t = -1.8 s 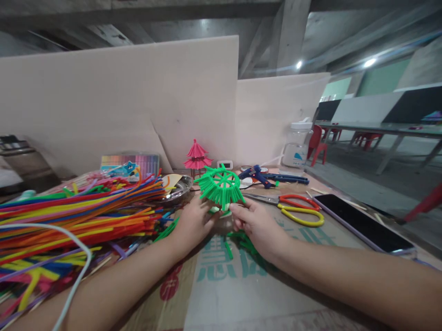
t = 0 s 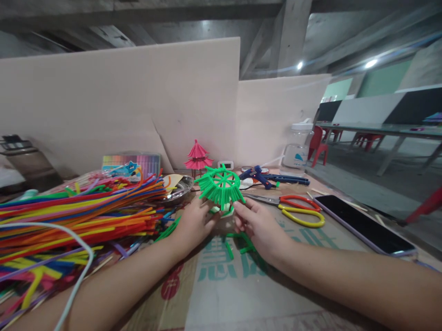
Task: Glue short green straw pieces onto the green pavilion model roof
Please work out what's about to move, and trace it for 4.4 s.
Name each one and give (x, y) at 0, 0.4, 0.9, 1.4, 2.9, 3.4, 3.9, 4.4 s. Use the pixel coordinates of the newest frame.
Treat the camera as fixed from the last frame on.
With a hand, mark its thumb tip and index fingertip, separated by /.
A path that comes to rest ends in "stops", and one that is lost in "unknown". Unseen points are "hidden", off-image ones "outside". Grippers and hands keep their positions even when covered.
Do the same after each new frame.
right hand: (231, 202)/(235, 212) (229, 204)/(236, 216) (235, 201)/(240, 211) (229, 202)/(235, 209) (233, 208)/(238, 204) (231, 208)/(238, 205) (228, 205)/(228, 207) (227, 206)/(230, 211)

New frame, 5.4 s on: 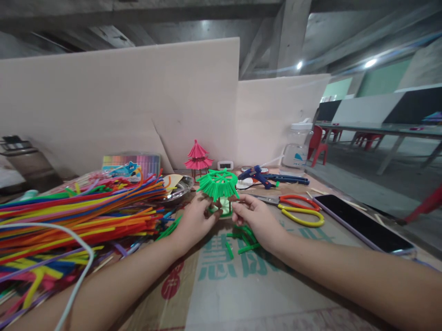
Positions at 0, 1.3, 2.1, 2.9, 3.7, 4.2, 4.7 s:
right hand: (229, 203)/(230, 203) (233, 199)/(235, 209) (232, 200)/(236, 210) (228, 205)/(229, 211) (227, 208)/(233, 214) (226, 209)/(231, 217) (227, 208)/(226, 208)

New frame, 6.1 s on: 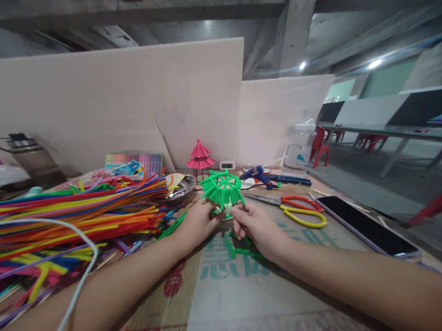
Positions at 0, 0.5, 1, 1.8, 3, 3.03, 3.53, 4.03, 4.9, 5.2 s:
left hand: (223, 212)/(220, 215) (223, 212)/(224, 208) (224, 212)/(223, 212) (219, 204)/(215, 208) (221, 206)/(219, 208) (222, 206)/(219, 208) (220, 207)/(219, 208) (220, 208)/(219, 211) (222, 212)/(221, 214) (222, 211)/(219, 215)
right hand: (229, 207)/(234, 215) (230, 205)/(231, 209) (226, 209)/(230, 213) (288, 181)/(286, 184) unknown

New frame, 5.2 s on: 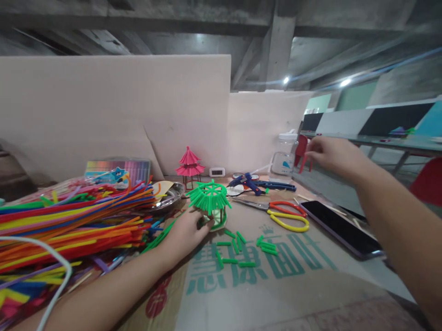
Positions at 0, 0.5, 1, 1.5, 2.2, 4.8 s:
left hand: (212, 221)/(209, 225) (211, 222)/(208, 227) (209, 222)/(205, 225) (217, 247)/(216, 253) (240, 247)/(235, 256) (205, 217)/(203, 207)

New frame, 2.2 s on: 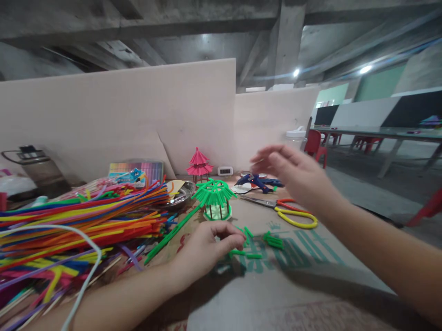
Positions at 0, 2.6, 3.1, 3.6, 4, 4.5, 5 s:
left hand: (246, 238)/(242, 245) (214, 212)/(212, 203) (215, 212)/(214, 202) (213, 214)/(214, 200) (212, 214)/(215, 201) (213, 214)/(214, 204) (216, 213)/(215, 204)
right hand: (268, 157)/(260, 159) (274, 165)/(289, 172) (246, 191)/(244, 189) (236, 220)/(228, 199) (237, 216)/(229, 204) (235, 212)/(231, 204) (240, 211)/(230, 197)

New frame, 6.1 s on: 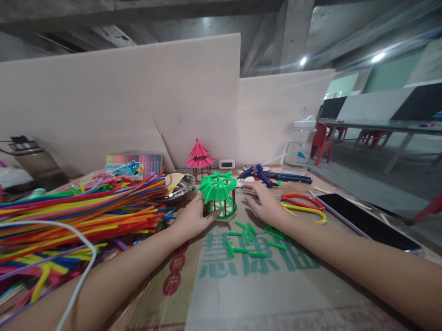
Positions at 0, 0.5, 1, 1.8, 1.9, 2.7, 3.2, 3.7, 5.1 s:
blue hot glue gun: (258, 174) (258, 174) (258, 173) (273, 179) (270, 188) (259, 205) stops
right hand: (246, 197)/(241, 189) (243, 201)/(239, 195) (263, 179)/(264, 169) (264, 184)/(260, 185) (261, 194)/(259, 194) (251, 211)/(261, 208) stops

